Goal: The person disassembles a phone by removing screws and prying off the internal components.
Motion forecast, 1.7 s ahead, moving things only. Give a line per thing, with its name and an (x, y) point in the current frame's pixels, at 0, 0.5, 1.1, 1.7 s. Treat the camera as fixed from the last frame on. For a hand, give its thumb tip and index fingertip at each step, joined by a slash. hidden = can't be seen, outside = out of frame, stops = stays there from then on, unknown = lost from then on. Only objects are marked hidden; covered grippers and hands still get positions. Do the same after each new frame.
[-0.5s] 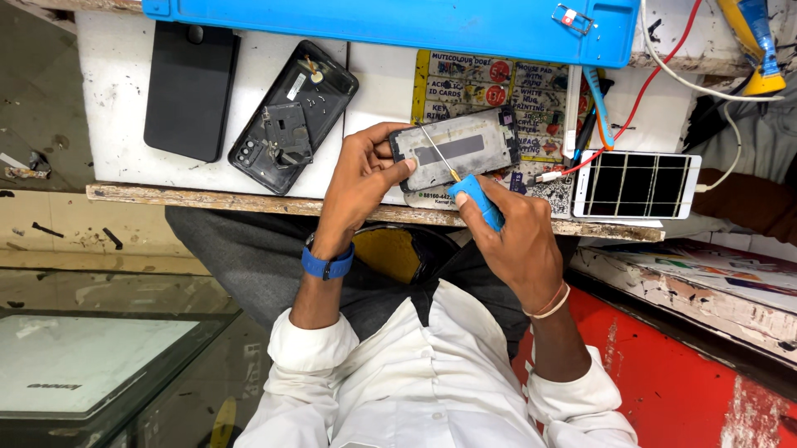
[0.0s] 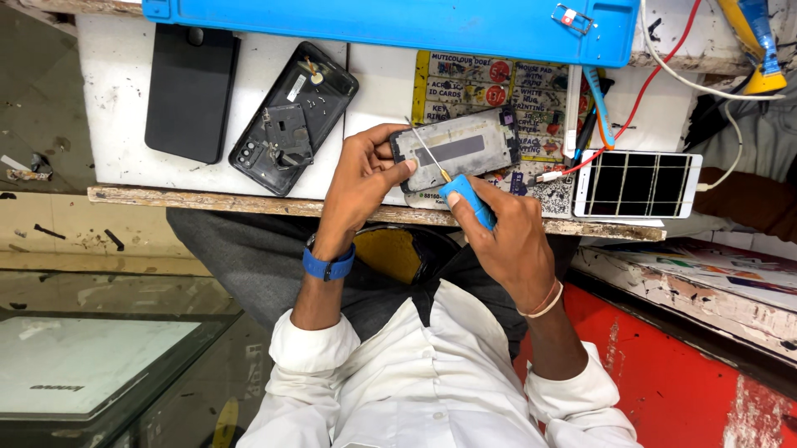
blue-handled screwdriver tool: (460, 192) (449, 197) (503, 196) (507, 194)
right hand: (454, 197)/(462, 182) (445, 201)/(455, 187) (495, 196)/(509, 185) (499, 195)/(511, 185)

